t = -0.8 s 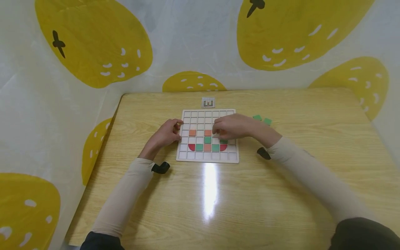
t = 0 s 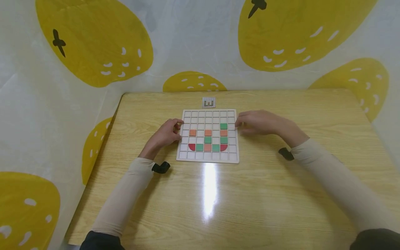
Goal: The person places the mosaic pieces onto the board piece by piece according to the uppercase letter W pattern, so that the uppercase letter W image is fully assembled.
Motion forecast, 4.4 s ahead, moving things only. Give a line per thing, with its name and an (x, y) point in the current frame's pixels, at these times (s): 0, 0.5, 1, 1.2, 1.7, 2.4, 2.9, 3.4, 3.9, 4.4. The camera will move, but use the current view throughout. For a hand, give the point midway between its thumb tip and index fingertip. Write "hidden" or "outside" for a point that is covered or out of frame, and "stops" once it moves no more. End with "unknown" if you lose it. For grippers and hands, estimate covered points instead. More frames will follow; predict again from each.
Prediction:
right hand: (244, 130) (257, 126) (263, 124) (265, 124) (273, 124) (273, 124) (272, 125) stops

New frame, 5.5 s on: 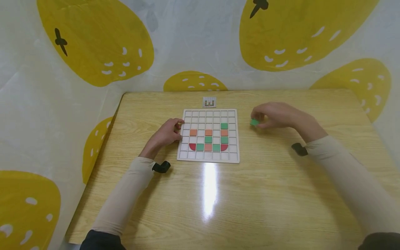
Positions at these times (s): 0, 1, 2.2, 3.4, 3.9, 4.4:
green square mosaic tile: (254, 122) (238, 124) (211, 130) (197, 137) (194, 139) (192, 139)
right hand: (261, 125) (243, 126) (215, 132) (201, 138) (198, 139) (197, 140)

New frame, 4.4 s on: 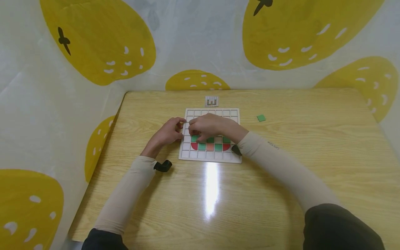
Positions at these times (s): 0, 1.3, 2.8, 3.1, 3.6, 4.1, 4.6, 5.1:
green square mosaic tile: (261, 118) hidden (262, 121) (262, 122) (258, 120) (248, 118) (235, 118) (222, 120)
right hand: (199, 139) (241, 125) (268, 122) (268, 123) (264, 122) (254, 119) (241, 119) (227, 121)

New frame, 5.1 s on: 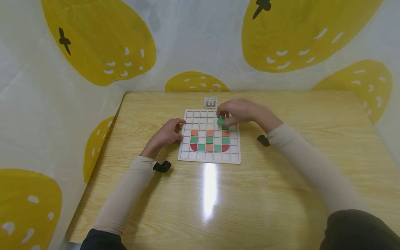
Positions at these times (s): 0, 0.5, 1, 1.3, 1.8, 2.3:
green square mosaic tile: (221, 122) (210, 123) (201, 125) (198, 126) stops
right hand: (226, 122) (213, 124) (205, 126) (201, 126) (199, 127) (202, 125)

